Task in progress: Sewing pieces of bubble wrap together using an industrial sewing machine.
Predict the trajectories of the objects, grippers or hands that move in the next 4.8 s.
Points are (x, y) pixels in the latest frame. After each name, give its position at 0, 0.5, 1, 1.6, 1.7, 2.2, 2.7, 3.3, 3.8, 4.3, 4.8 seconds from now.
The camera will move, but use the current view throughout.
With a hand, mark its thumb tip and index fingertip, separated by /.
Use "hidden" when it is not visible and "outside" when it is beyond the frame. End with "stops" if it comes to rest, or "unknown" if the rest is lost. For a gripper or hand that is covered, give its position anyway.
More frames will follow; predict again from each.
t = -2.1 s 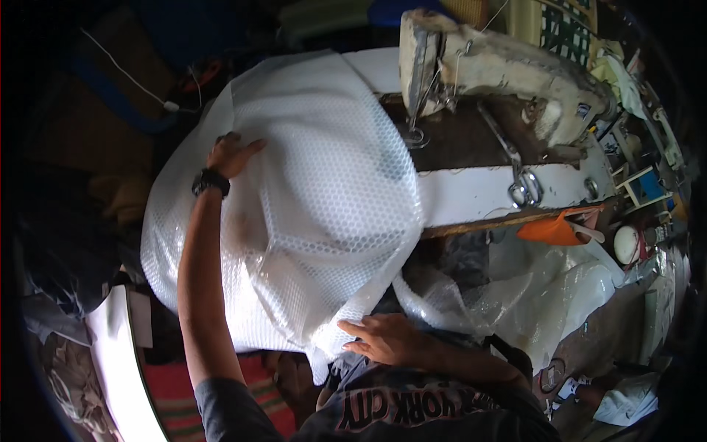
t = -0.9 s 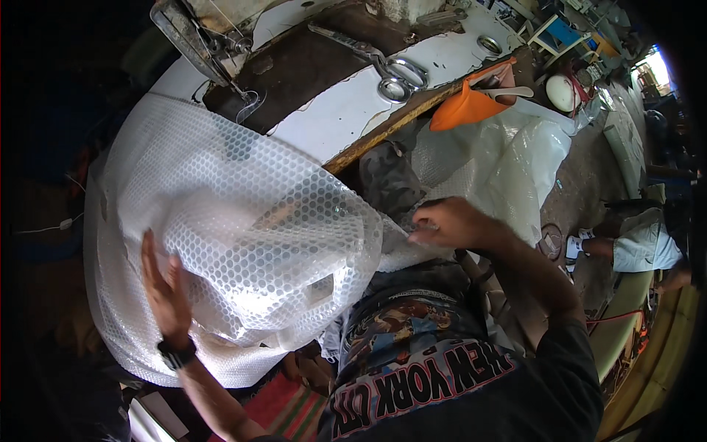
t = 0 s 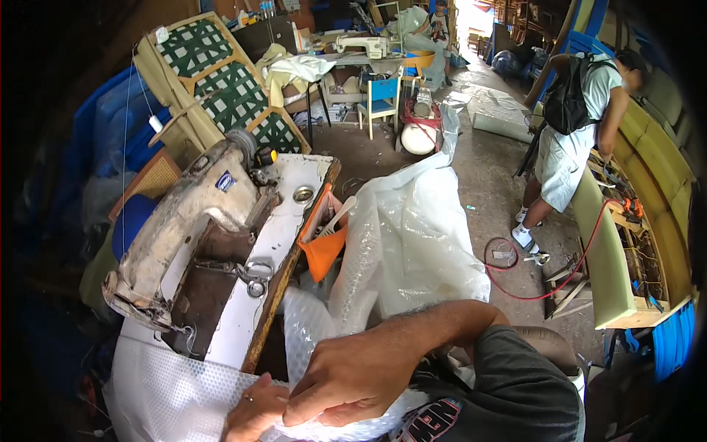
bubble wrap sheet: (215, 398) (258, 411) (219, 430) (201, 437) outside outside outside outside outside outside outside
left hand: (303, 441)/(301, 411) outside unknown
right hand: (319, 423)/(298, 424) (306, 379)/(289, 372) (317, 312)/(288, 309) (418, 207)/(404, 195) (406, 261)/(396, 252) (236, 415)/(236, 406) (337, 430)/(335, 428) (295, 428)/(294, 417) outside/(220, 437) (204, 405)/(179, 371) outside

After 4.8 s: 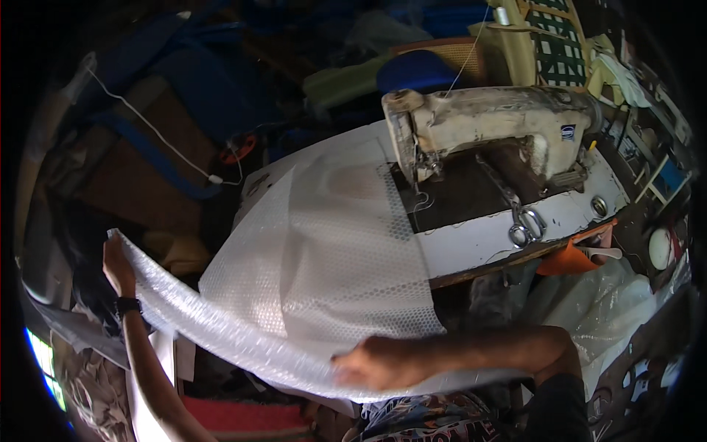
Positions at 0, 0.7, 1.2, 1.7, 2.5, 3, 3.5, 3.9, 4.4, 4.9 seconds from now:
bubble wrap sheet: (315, 293) (335, 263) (336, 260) (342, 263) (355, 305) (366, 309) (348, 303) (354, 299) (363, 314) (361, 310)
left hand: (114, 237)/(117, 233) (369, 143)/(364, 143) (372, 142)/(366, 143) (375, 144)/(369, 143) (398, 199)/(393, 192) (414, 201)/(406, 192) (388, 168)/(376, 160) (379, 160)/(369, 154) (423, 214)/(413, 206) (416, 221)/(419, 211)
right hand: (339, 382)/(348, 380) (412, 361)/(403, 364) (419, 362)/(414, 370) (420, 371)/(419, 366) (437, 332)/(438, 300) (426, 307)/(429, 290) (405, 306)/(405, 307) (423, 291)/(425, 291) (447, 303)/(453, 309) (442, 242)/(433, 223)

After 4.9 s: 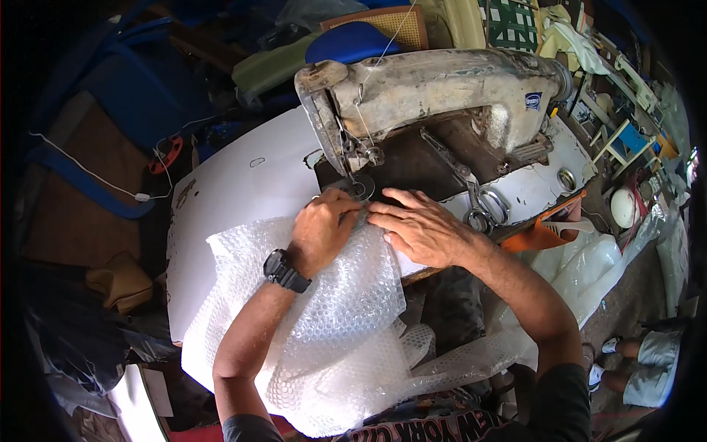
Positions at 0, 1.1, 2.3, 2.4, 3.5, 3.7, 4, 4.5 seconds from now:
bubble wrap sheet: (309, 326) (308, 320) (308, 317) (308, 317) (307, 310) stops
left hand: (355, 215)/(357, 203) (352, 221)/(356, 202) (345, 220)/(351, 205) (346, 223)/(352, 208) (339, 200)/(338, 190) (340, 194)/(343, 185) (339, 195)/(347, 188) (341, 197)/(350, 189)
right hand: (388, 236)/(375, 215) (384, 246)/(376, 220) (381, 252)/(376, 220) (381, 253)/(376, 221) (374, 234)/(371, 200) (375, 228)/(370, 195) (374, 229)/(369, 194) (546, 42)/(560, 51)

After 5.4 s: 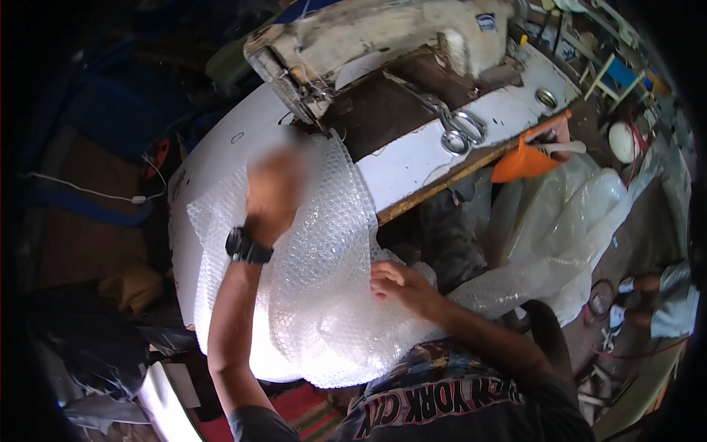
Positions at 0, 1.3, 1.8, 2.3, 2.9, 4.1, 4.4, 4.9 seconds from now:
bubble wrap sheet: (304, 276) (295, 254) (299, 257) (290, 272) (291, 268) (309, 257) (310, 251) (307, 269)
left hand: (301, 172)/(301, 155) (358, 266)/(365, 260) (354, 260)/(366, 263) (369, 263)/(373, 258) (351, 232)/(366, 227) (314, 153)/(317, 137) (311, 144)/(314, 133) (298, 146)/(296, 130)
right hand: (374, 274)/(368, 273) (388, 270)/(385, 260) (534, 113)/(541, 104) (364, 195)/(355, 169) (372, 193)/(356, 183) (356, 167)/(347, 162) (355, 159)/(344, 154) (357, 157)/(347, 149)

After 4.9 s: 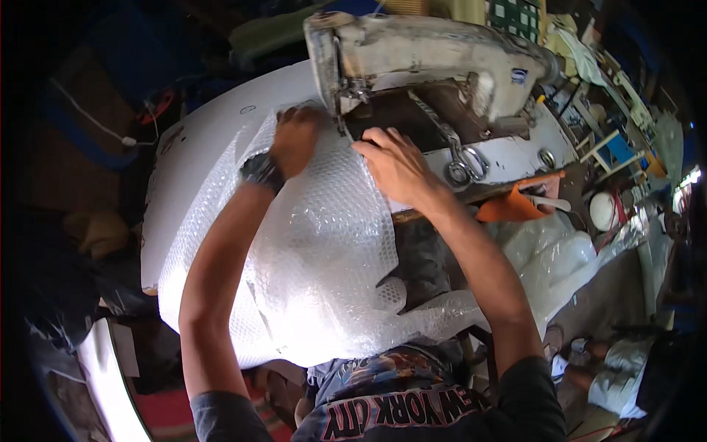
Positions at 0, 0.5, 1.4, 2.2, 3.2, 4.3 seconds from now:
bubble wrap sheet: (293, 254) (300, 239) (310, 239) (310, 225) (298, 229) (305, 247)
left hand: (319, 133)/(321, 117) (244, 202)/(231, 184) (358, 265)/(373, 260) (387, 282)/(395, 269) (377, 291)/(386, 278) (342, 129)/(343, 112)
right hand: (374, 160)/(368, 151) (381, 282)/(389, 277) (391, 337)/(391, 334) (400, 310)/(397, 302) (389, 221)/(380, 193) (397, 228)/(381, 217)

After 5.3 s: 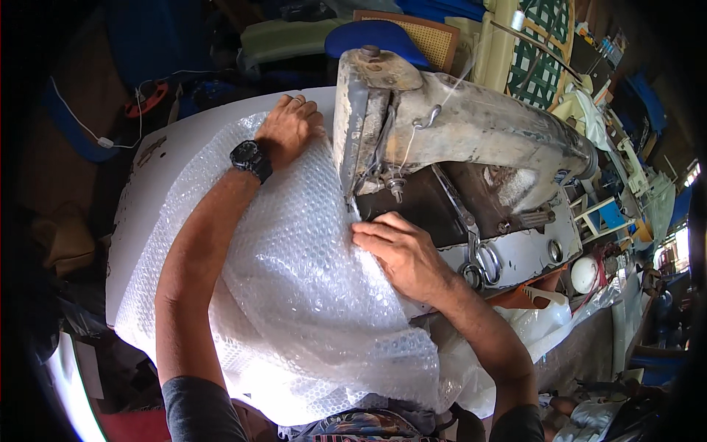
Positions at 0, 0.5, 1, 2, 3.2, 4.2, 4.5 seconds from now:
bubble wrap sheet: (282, 287) (257, 294) (256, 298) (271, 307) (266, 328) (273, 315) (261, 303)
left hand: (317, 131)/(313, 122) (278, 151)/(272, 123) (151, 335)/(139, 323) (110, 202)/(110, 191) (333, 404)/(339, 399) (363, 403)/(379, 398) (354, 370)/(385, 357)
right hand: (373, 253)/(359, 237) (380, 233)/(361, 220) (372, 243)/(360, 219) (420, 395)/(438, 366) (374, 373)/(366, 370) (358, 392)/(354, 386) (356, 403)/(347, 390)

